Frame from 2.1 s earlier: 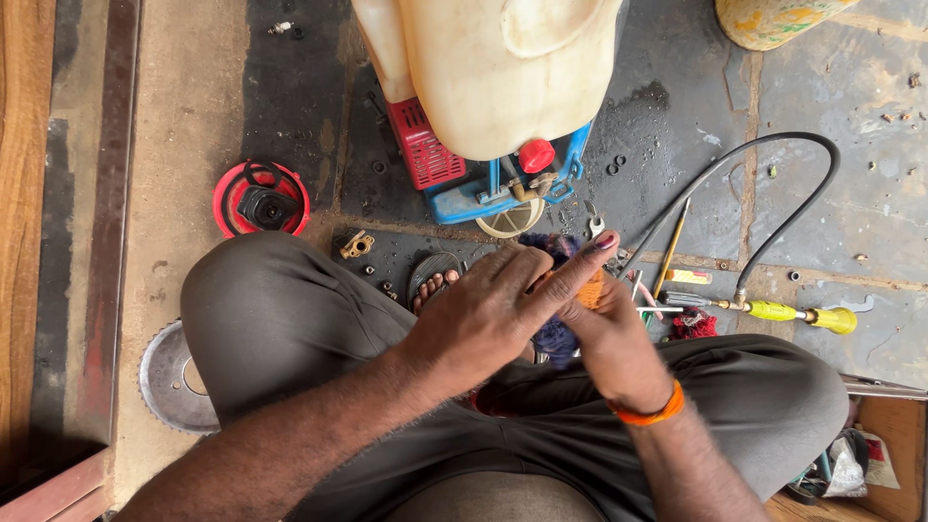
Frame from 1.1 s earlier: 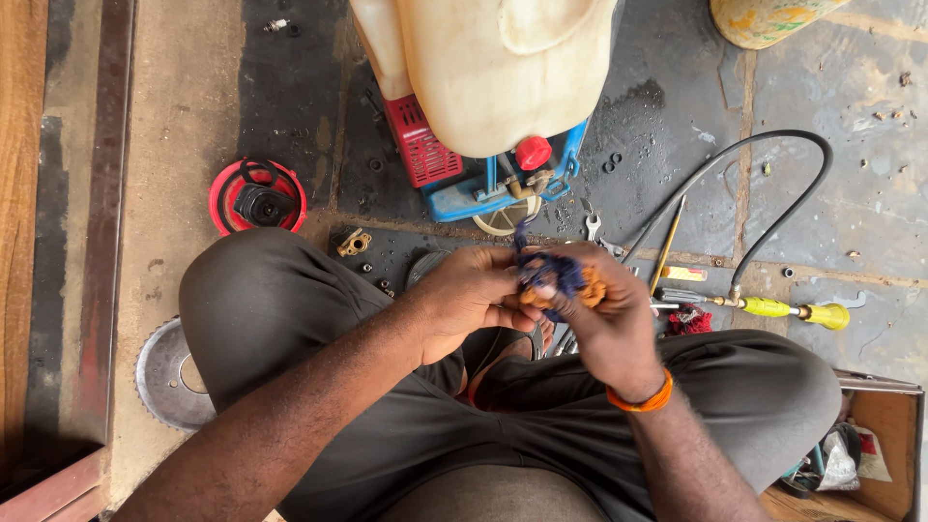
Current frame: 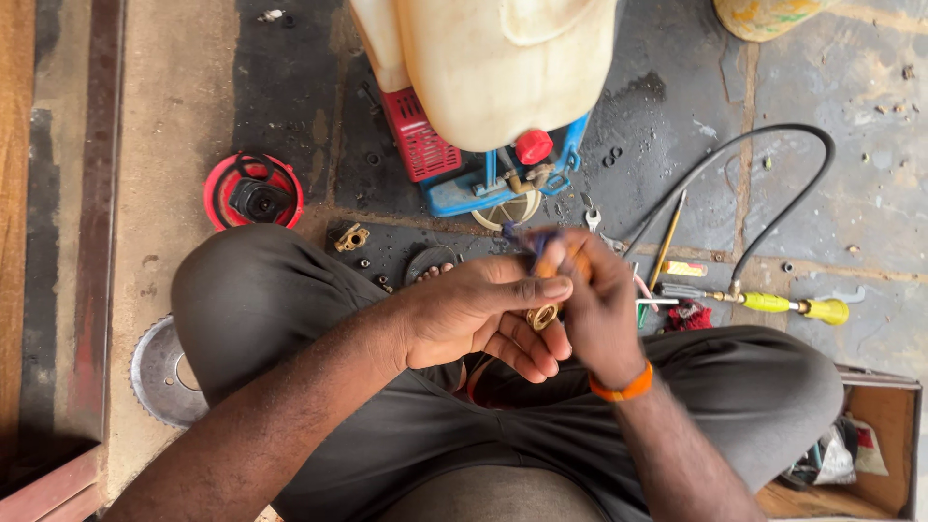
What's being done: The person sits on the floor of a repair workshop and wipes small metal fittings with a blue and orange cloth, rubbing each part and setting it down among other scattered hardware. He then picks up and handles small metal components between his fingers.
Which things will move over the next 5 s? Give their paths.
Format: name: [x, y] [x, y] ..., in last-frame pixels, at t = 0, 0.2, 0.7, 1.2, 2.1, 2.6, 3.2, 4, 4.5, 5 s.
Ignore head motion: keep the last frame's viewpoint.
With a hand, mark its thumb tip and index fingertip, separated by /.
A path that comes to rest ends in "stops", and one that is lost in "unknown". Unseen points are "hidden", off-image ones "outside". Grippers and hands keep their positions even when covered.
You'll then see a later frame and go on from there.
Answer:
blue and orange cloth: [554, 254] [617, 241] [524, 271] [593, 260] [472, 243] [481, 222] [506, 238] [535, 256] [611, 247] [530, 304]
brass ring fitting: [544, 313] [518, 254] [520, 259] [522, 264] [347, 228] [360, 214] [373, 198] [453, 225] [531, 252] hidden
left hand: [557, 277]/[571, 301] [526, 222]/[542, 236] [508, 222]/[534, 249] [519, 227]/[550, 250] [410, 202]/[443, 217] [423, 171]/[438, 182] [378, 167]/[395, 169] [516, 244]/[540, 256] [519, 241]/[546, 233] [520, 241]/[535, 229]
right hand: [557, 246]/[542, 235] [660, 196]/[635, 201] [517, 271]/[526, 224] [598, 232]/[583, 221] [463, 265]/[489, 249] [445, 274]/[435, 231] [457, 293]/[454, 267] [528, 282]/[534, 231] [641, 219]/[598, 207] [528, 286]/[517, 276]

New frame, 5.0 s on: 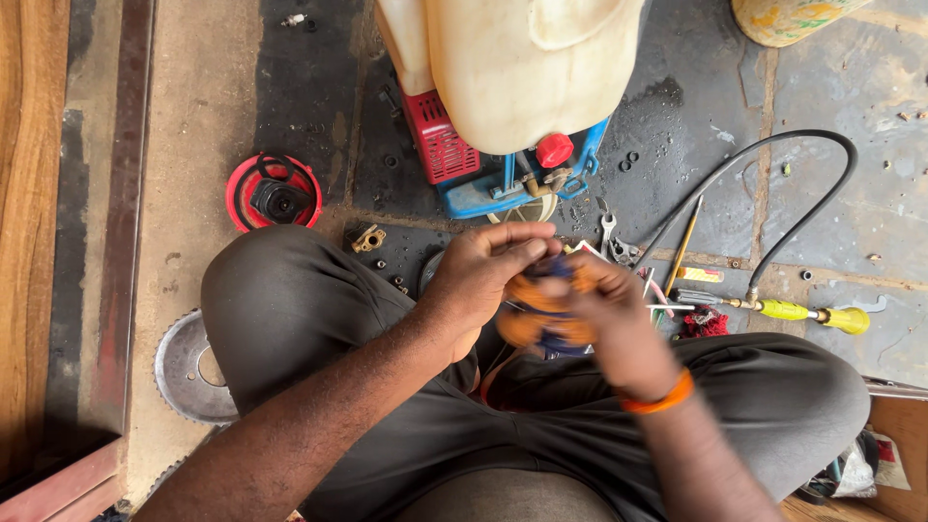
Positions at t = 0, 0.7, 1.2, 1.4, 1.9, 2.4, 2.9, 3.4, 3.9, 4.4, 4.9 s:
blue and orange cloth: [548, 307] [630, 273] [550, 322] [603, 342] [564, 300] [569, 322] [564, 301] [570, 320] [594, 328] [591, 321] [627, 303]
brass ring fitting: hidden hidden hidden [559, 269] [555, 248] [571, 251] [552, 248] [563, 243] [568, 247] [568, 242] [471, 226]
left hand: [540, 244]/[553, 233] [571, 248]/[553, 264] [567, 255]/[537, 251] [583, 292]/[566, 260] [574, 263]/[568, 248] [563, 269]/[559, 237] [564, 258]/[562, 244] [565, 257]/[570, 234] [563, 266]/[577, 232] [560, 275]/[568, 218] [525, 242]/[539, 232]
right hand: [547, 289]/[535, 279] [615, 281]/[641, 267] [557, 318]/[553, 272] [614, 303]/[572, 303] [553, 314]/[558, 263] [570, 322]/[569, 263] [560, 318]/[559, 265] [573, 317]/[568, 264] [604, 303]/[569, 262] [601, 296]/[575, 249] [659, 264]/[605, 255]

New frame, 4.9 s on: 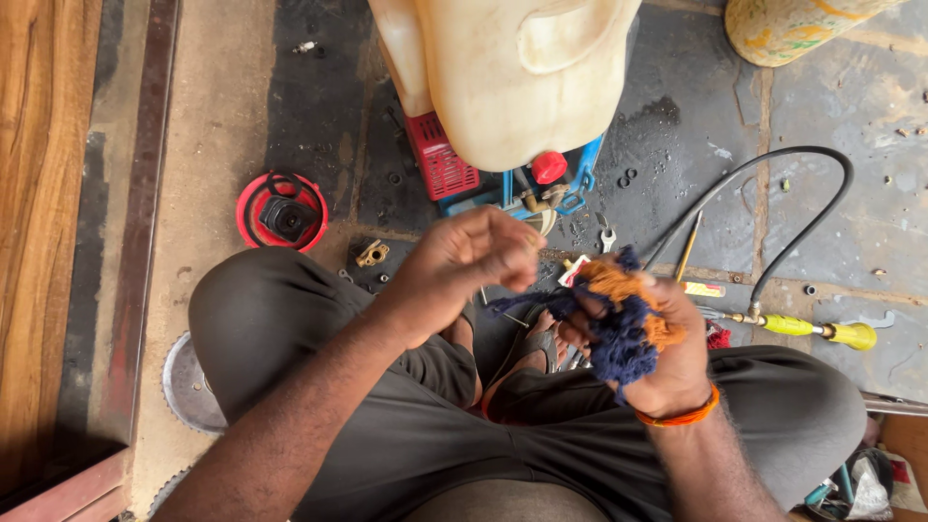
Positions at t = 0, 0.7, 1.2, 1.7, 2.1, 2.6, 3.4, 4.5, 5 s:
blue and orange cloth: [621, 315] [783, 281] [781, 287] [742, 269] [526, 283] [659, 279] [619, 269] [648, 356] [648, 356]
brass ring fitting: [466, 239] [411, 231] [407, 251] [402, 269] [399, 283] stops
small steel valve body: hidden hidden hidden hidden hidden hidden hidden [429, 272] [567, 319]
left hand: [519, 255]/[533, 246] [420, 211]/[410, 218] [404, 269]/[398, 271] [474, 208]/[481, 203] [514, 246]/[547, 255] [611, 317]/[629, 309] [579, 329]/[597, 319] [462, 259]/[451, 270] [551, 325]/[571, 306]
right hand: [651, 277]/[599, 268] [799, 253]/[779, 251] [800, 265]/[780, 269] [786, 250]/[748, 254] [606, 297]/[582, 277] [648, 278]/[648, 252] [618, 268]/[620, 252] [558, 293]/[577, 256] [561, 339]/[584, 307]

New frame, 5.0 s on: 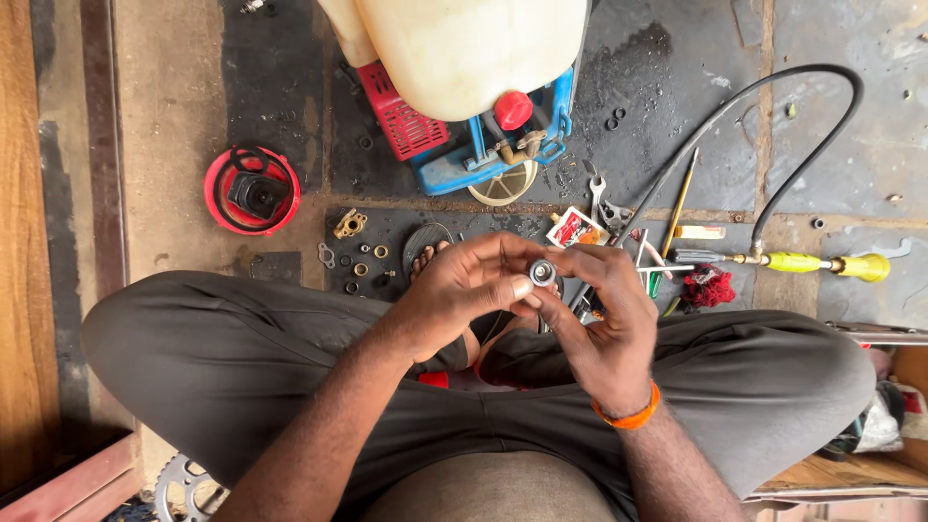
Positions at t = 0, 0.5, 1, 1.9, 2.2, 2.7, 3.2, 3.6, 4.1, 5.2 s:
small steel valve body: [541, 273] [547, 278] [526, 277] [519, 282] [514, 283] [527, 276] [507, 264] [506, 253] [531, 253] hidden
left hand: [523, 280]/[546, 258] [528, 306]/[534, 253] [519, 288]/[517, 266] [516, 291]/[505, 278] [512, 290]/[502, 277] [525, 286]/[514, 277] [503, 266]/[500, 259] [504, 258]/[497, 251] [531, 259]/[523, 249] [554, 208]/[527, 201]
right hand: [536, 294]/[555, 258] [543, 297]/[561, 262] [525, 296]/[532, 261] [524, 304]/[519, 264] [523, 317]/[514, 269] [533, 297]/[526, 263] [519, 275]/[510, 250] [518, 268]/[511, 239] [540, 261]/[530, 238] [543, 277]/[533, 266]

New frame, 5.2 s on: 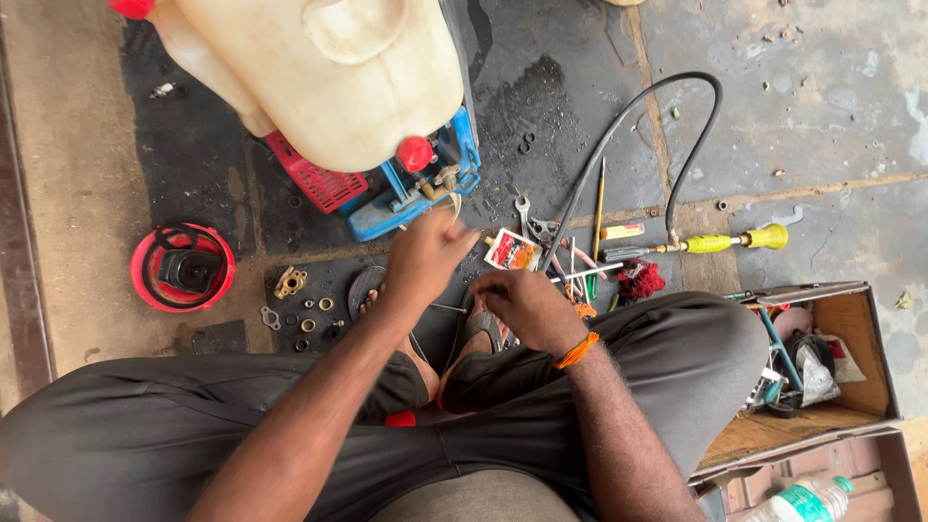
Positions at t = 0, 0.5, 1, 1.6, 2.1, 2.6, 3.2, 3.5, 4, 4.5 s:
tiny metal valve insert: hidden hidden [439, 296] [430, 298] [458, 263] [473, 274] stops
left hand: [480, 233]/[456, 231] [414, 230]/[443, 233] [376, 235]/[468, 227] [343, 242]/[459, 234] [434, 264]/[466, 251] [454, 278]/[467, 273] [458, 276]/[470, 275] [452, 278]/[464, 275] [448, 279]/[457, 276] [458, 276]/[467, 273]
right hand: [484, 299]/[473, 290] [470, 303]/[455, 288] [461, 315]/[431, 281] [438, 323]/[416, 286] [473, 286]/[464, 261] [489, 285]/[481, 266] [490, 287]/[483, 271] [498, 278]/[493, 264] [508, 266]/[504, 258] [502, 266]/[487, 250]

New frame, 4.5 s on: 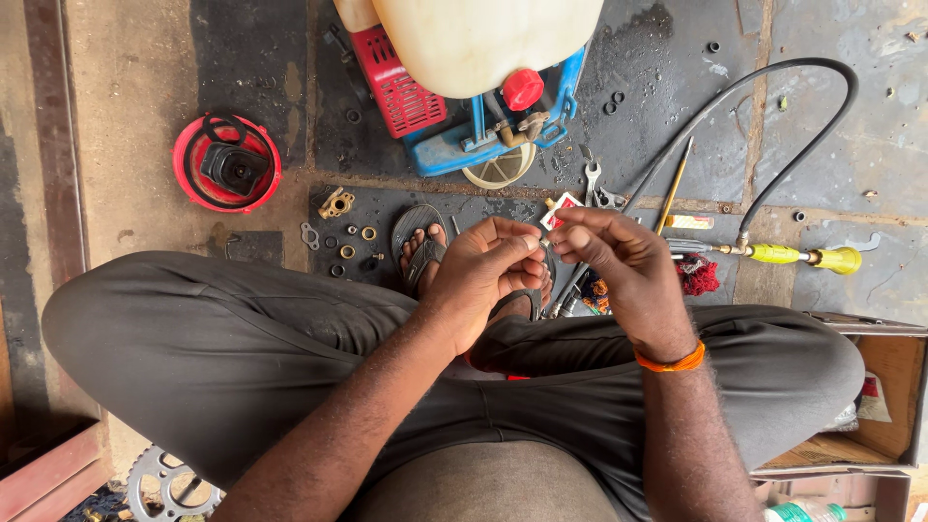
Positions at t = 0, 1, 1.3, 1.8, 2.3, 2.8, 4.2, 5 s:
small steel valve body: hidden hidden hidden hidden hidden [514, 250] [548, 235] [535, 221]
tiny metal valve insert: [545, 242] [541, 242] [540, 242] [541, 243] [539, 238] [491, 258] hidden hidden
left hand: [527, 237]/[535, 236] [518, 239]/[527, 238] [520, 241]/[526, 239] [528, 242]/[532, 238] [516, 229]/[531, 233] [492, 204]/[536, 213] [531, 233]/[550, 217] [520, 225]/[541, 210]
right hand: [579, 238]/[564, 217] [584, 242]/[578, 233] [593, 235]/[583, 231] [596, 231]/[585, 227] [556, 254]/[551, 232] [543, 263]/[537, 240] [542, 255]/[547, 221] [503, 280]/[500, 253]

